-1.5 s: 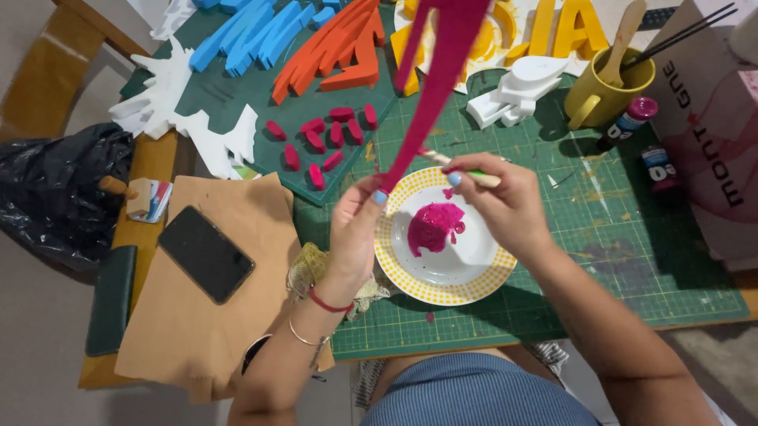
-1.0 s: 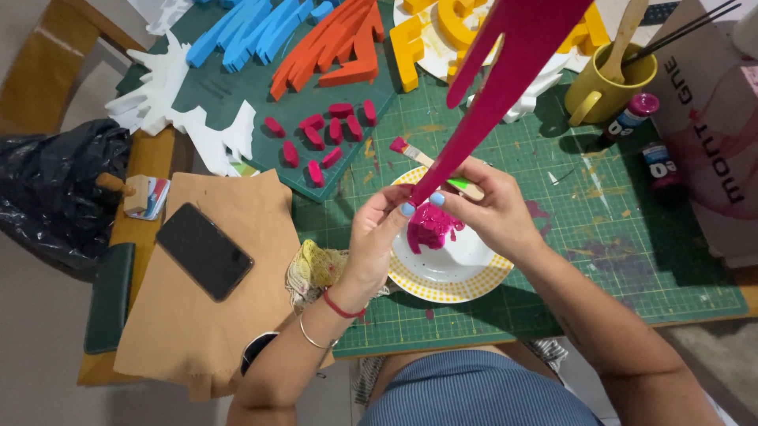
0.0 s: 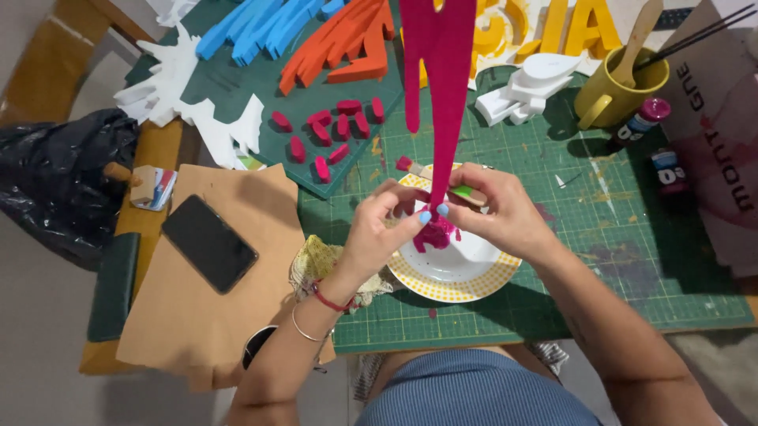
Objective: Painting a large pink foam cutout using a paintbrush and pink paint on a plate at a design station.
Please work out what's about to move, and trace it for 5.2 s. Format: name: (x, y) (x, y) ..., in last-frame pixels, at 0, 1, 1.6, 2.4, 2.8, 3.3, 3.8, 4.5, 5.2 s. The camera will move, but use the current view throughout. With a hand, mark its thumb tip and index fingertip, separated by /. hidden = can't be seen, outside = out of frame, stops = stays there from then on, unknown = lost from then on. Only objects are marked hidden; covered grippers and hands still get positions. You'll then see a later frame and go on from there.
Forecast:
large pink foam cutout: (445, 59) (362, 84) (360, 82) (370, 82) (381, 80) (409, 75) (464, 91) (483, 93) (501, 120)
wooden-handled paintbrush: (443, 181) (447, 253) (451, 264) (465, 243) (468, 247) (518, 188) (492, 158) (599, 84) (651, 33)
left hand: (434, 219)/(430, 202) (412, 194)/(410, 181) (404, 190)/(407, 180) (413, 196)/(411, 183) (416, 202)/(413, 188) (405, 201)/(410, 193) (415, 218)/(417, 211) (421, 226)/(416, 214) (424, 235)/(422, 220)
right hand: (435, 208)/(440, 197) (444, 284)/(443, 273) (445, 284)/(444, 272) (468, 266)/(459, 257) (469, 261)/(461, 254) (529, 183)/(511, 186) (495, 150)/(487, 152) (620, 56)/(645, 75) unknown

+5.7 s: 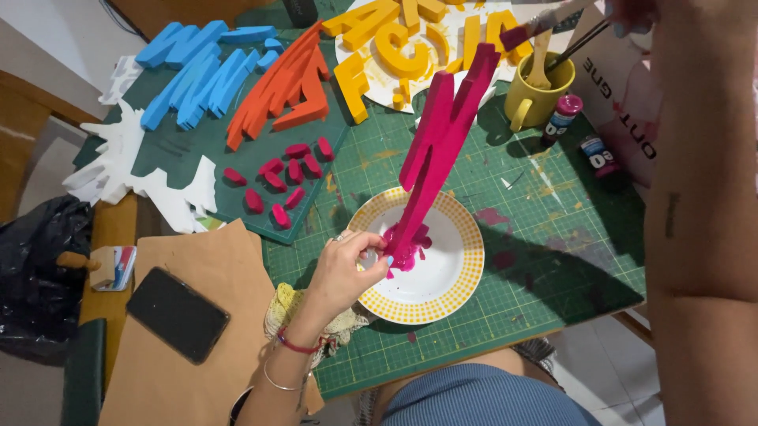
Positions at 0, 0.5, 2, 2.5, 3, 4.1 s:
large pink foam cutout: (442, 142) (445, 140) (439, 143) (450, 146) (434, 219) (406, 227)
wooden-handled paintbrush: (566, 12) hidden (498, 190) (523, 208) (563, 169) (478, 234)
left hand: (391, 262)/(388, 249) (386, 261)/(388, 248) (380, 253)/(377, 243) (355, 236)/(346, 231) (301, 220)/(313, 213) (274, 244)/(277, 232)

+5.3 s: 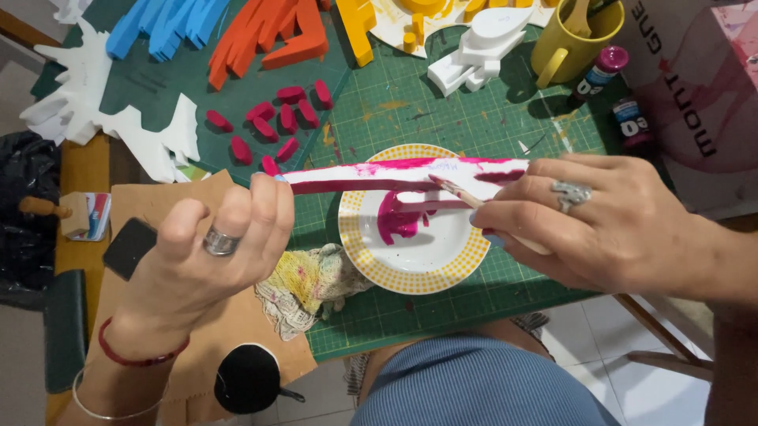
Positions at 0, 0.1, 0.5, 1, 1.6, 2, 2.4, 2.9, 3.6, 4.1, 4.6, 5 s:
large pink foam cutout: (415, 180) (414, 188) (415, 189) (416, 185) (415, 178) (415, 169) (413, 168) (420, 172) (413, 171) (409, 43) (415, 75) (420, 76)
wooden-handled paintbrush: (488, 213) (491, 217) (478, 214) (501, 209) (490, 203) (500, 205) (497, 204) (514, 207) (479, 204) (595, 161) (546, 117) (495, 108)
left hand: (264, 205)/(266, 189) (260, 204)/(267, 190) (262, 208)/(270, 189) (261, 199)/(266, 190) (258, 206)/(263, 188) (259, 196)/(261, 181) (256, 195)/(259, 180) (255, 196)/(260, 184) (260, 192)/(261, 184) (300, 185)/(281, 165) (345, 212)/(346, 198) (349, 219)/(353, 203)
right hand: (491, 229)/(483, 214) (502, 232)/(488, 219) (504, 225)/(474, 212) (528, 223)/(498, 204) (510, 215)/(486, 203) (500, 218)/(491, 200) (499, 218)/(490, 204) (548, 227)/(515, 213) (517, 219)/(487, 203) (706, 190)/(666, 181) (567, 133)/(559, 120) (500, 132)/(495, 117)

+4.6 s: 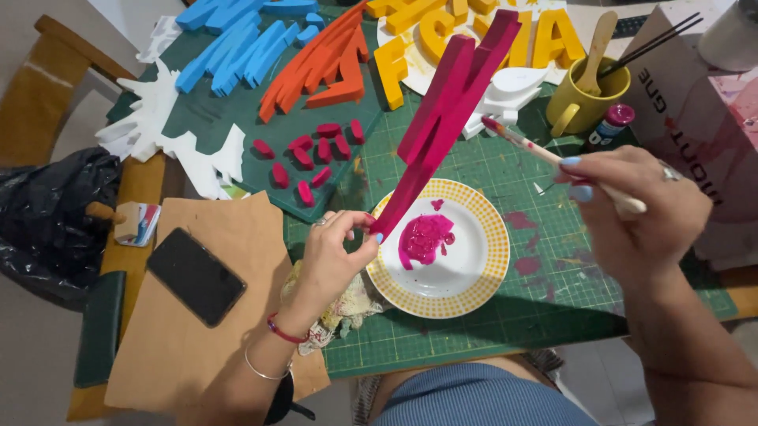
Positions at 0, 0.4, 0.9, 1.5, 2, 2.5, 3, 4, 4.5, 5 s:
large pink foam cutout: (445, 123) (450, 124) (455, 131) (449, 158) (436, 145) (439, 135) (452, 141) (450, 135) (449, 171) (455, 195)
wooden-handled paintbrush: (563, 163) (518, 153) (503, 190) (633, 66) (607, 127) (449, 249) (491, 207) (439, 273) (584, 118) (536, 161)
left hand: (373, 238)/(375, 226) (377, 246)/(380, 231) (375, 253)/(379, 238) (364, 269)/(370, 256) (365, 261)/(367, 250) (373, 258)/(372, 246) (373, 263)/(372, 251) (374, 256)/(373, 244) (364, 277)/(363, 268) (357, 289)/(361, 281)
right hand: (581, 178)/(574, 167) (521, 175)/(517, 161) (524, 198)/(508, 186) (656, 56)/(644, 50) (650, 140)/(622, 133) (470, 289)/(452, 266) (517, 217)/(494, 207) (457, 285)/(442, 274) (604, 112)/(589, 106) (550, 157)/(536, 152)

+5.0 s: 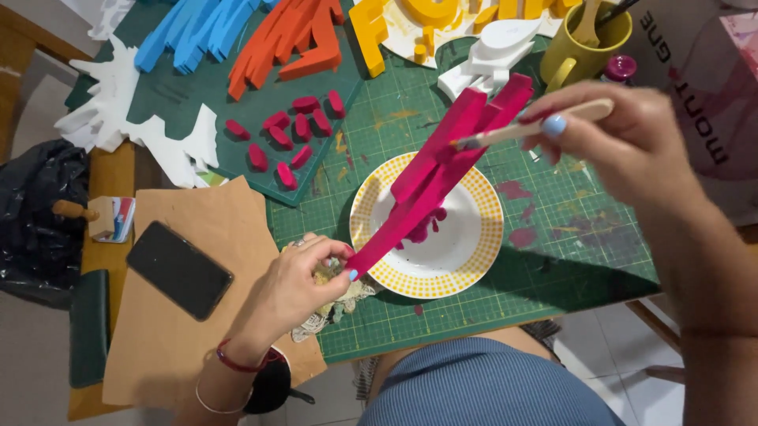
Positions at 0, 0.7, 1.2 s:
wooden-handled paintbrush: (531, 128) (541, 150) (570, 103)
right hand: (546, 122)/(530, 117) (560, 141)/(538, 136) (598, 87)/(583, 83)

